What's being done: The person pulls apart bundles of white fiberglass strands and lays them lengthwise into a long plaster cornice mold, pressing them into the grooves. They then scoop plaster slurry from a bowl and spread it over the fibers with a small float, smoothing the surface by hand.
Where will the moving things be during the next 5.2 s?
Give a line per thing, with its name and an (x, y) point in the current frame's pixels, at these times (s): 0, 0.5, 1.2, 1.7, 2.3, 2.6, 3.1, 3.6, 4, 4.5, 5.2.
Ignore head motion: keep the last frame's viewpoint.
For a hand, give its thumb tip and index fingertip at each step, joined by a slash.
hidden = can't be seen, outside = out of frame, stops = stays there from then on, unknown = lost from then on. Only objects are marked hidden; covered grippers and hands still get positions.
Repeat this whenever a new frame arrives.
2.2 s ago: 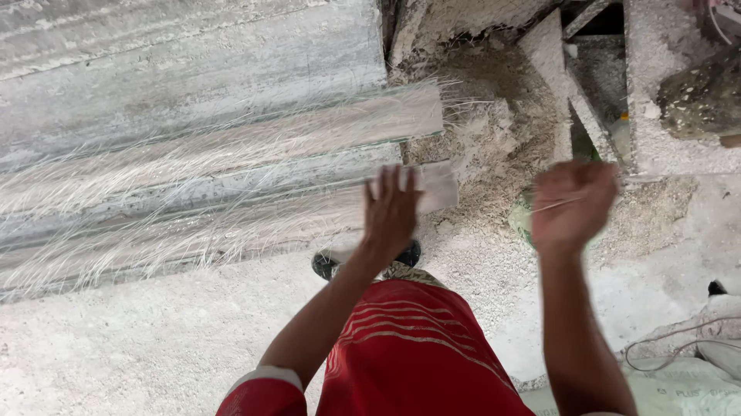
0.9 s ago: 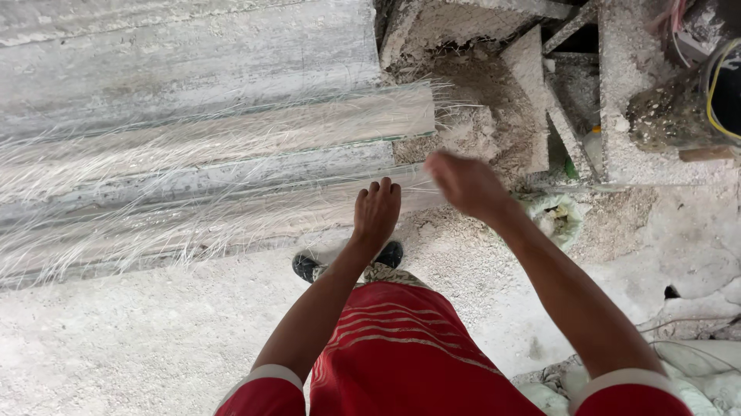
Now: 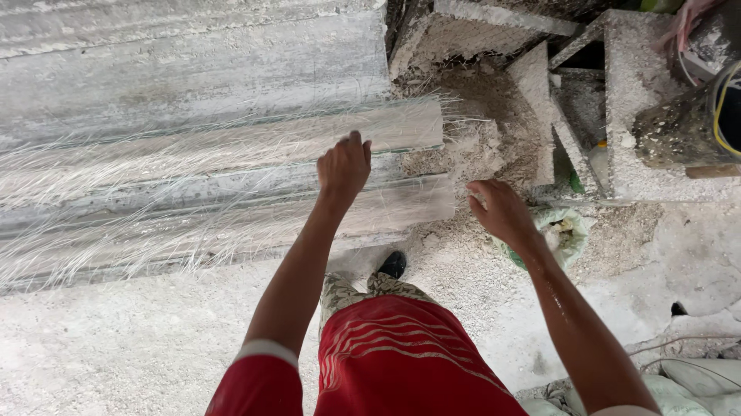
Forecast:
small tuft of fiberglass strands: hidden hidden (426, 96) (502, 64) hidden hidden hidden hidden hidden hidden hidden
left hand: (368, 142)/(355, 147) (363, 133)/(364, 130) (405, 95)/(407, 89) (487, 16)/(494, 9) (381, 120)/(376, 123) (352, 137)/(356, 124) (336, 207)/(346, 194) (220, 299)/(234, 269) (88, 370)/(100, 364) outside/(27, 411) outside
right hand: (465, 200)/(466, 187) (494, 231)/(493, 222) (489, 213)/(489, 207) (490, 211)/(488, 207) (493, 218)/(490, 213) (486, 207)/(484, 198) (402, 197)/(399, 201) (328, 243)/(331, 245) (225, 262)/(223, 257) (67, 300)/(69, 297) outside

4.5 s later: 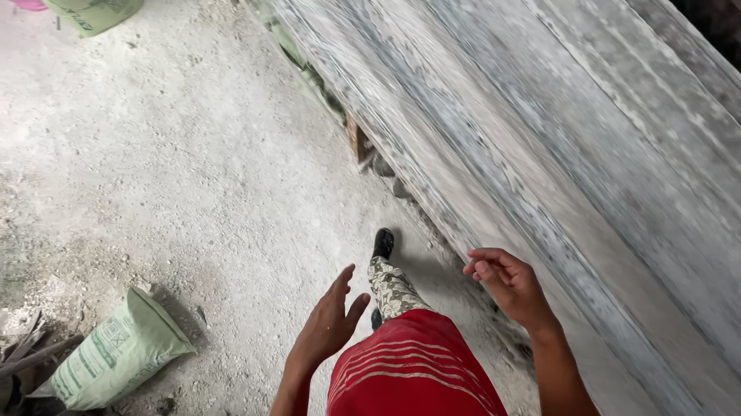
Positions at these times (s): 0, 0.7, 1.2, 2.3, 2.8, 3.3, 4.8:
left hand: (366, 297)/(350, 269) (313, 80)/(315, 74) outside outside outside outside outside
right hand: (479, 267)/(468, 257) (396, 108)/(395, 106) (362, 53)/(363, 58) outside outside outside outside

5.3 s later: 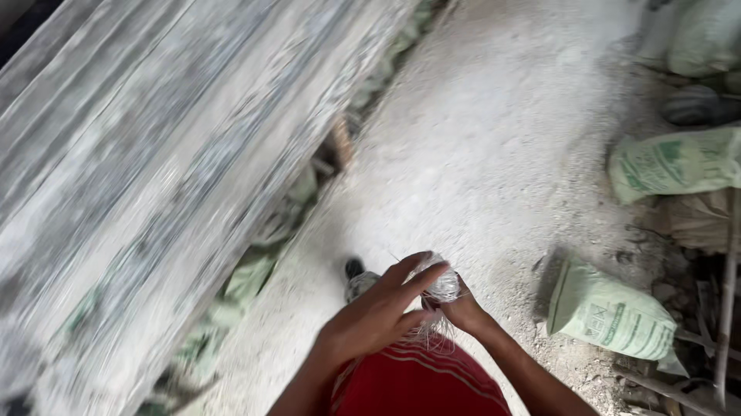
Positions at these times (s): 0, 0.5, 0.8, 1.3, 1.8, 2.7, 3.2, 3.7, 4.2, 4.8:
bundle of white fiberglass strands: (438, 281) (655, 139) (673, 94) outside outside outside outside outside outside outside
left hand: (422, 312)/(443, 264) (587, 143)/(594, 147) (602, 79)/(598, 91) outside outside outside outside outside outside outside
right hand: (427, 286)/(424, 284) (650, 105)/(645, 94) (692, 49)/(670, 52) outside outside outside outside outside outside unknown

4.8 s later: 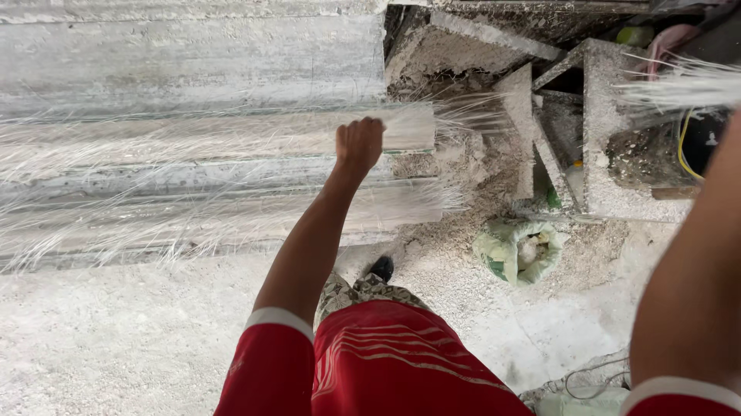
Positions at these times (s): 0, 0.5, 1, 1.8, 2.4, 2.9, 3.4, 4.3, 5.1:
bundle of white fiberglass strands: (562, 185) (595, 165) (458, 159) (394, 196) (375, 173) (264, 163) (97, 198) outside (138, 179)
left hand: (388, 118)/(381, 126) (396, 128)/(373, 91) (294, 235)/(302, 237) (183, 234)/(159, 210) (134, 234)/(141, 236) (74, 236)/(70, 236) (52, 255)/(77, 251) outside outside

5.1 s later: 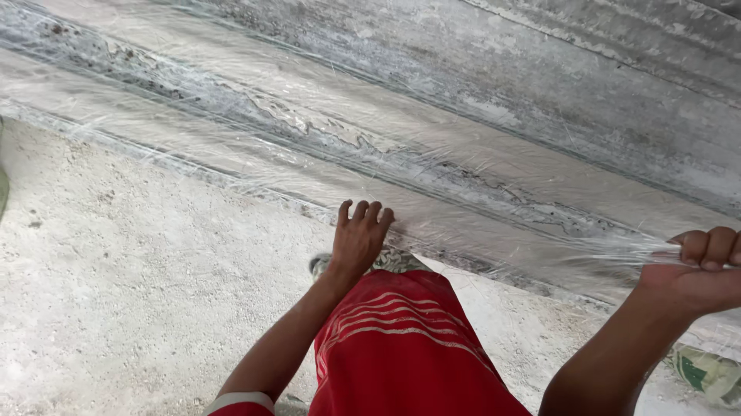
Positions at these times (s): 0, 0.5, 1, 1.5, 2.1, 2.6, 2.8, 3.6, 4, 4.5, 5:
bundle of white fiberglass strands: (660, 252) (591, 253) (404, 218) (565, 228) (318, 189) (332, 130) (411, 123) hidden hidden hidden hidden
left hand: (385, 223)/(386, 212) (303, 180)/(305, 172) (343, 233)/(355, 220) (256, 147)/(251, 148) (225, 159)/(220, 130) (160, 143)/(170, 133) (124, 122)/(131, 118) (33, 50)/(32, 23) outside outside outside
right hand: outside/(734, 270) (673, 250)/(638, 244) (456, 196)/(444, 181) (628, 228)/(613, 206) (346, 162)/(326, 146) (404, 102)/(399, 90) (464, 81)/(456, 76) outside outside outside outside

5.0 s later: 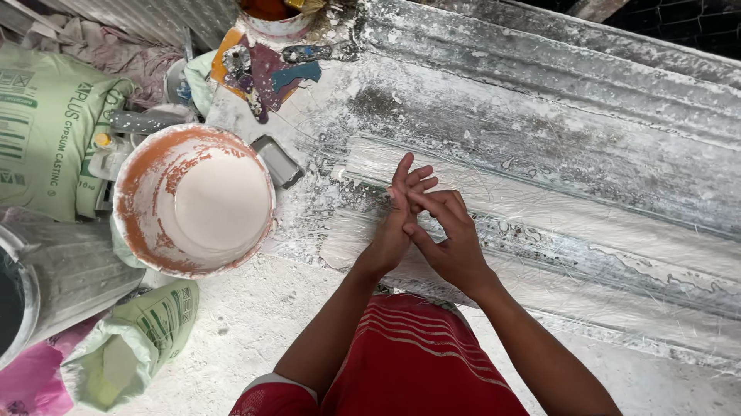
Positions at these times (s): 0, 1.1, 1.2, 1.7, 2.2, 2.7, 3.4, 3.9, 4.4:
small rectangular plastic scoop: (276, 162) (276, 162) (276, 162) (277, 160) (276, 148) (201, 137) (211, 209) (208, 183) (282, 143)
left hand: (389, 188)/(411, 155) (315, 188)/(307, 194) (317, 190)/(309, 194) (276, 173)/(282, 178) (276, 166)/(274, 165) (187, 167)/(177, 148) (227, 215)/(215, 195) (192, 207)/(188, 186) (246, 168)/(247, 141)
right hand: (405, 228)/(410, 194) (435, 219)/(436, 216) (438, 217)/(439, 213) (447, 219)/(442, 212) (442, 223)/(435, 216) (429, 223)/(422, 218) (421, 226)/(415, 224) (439, 221)/(431, 219) (480, 229)/(472, 224)

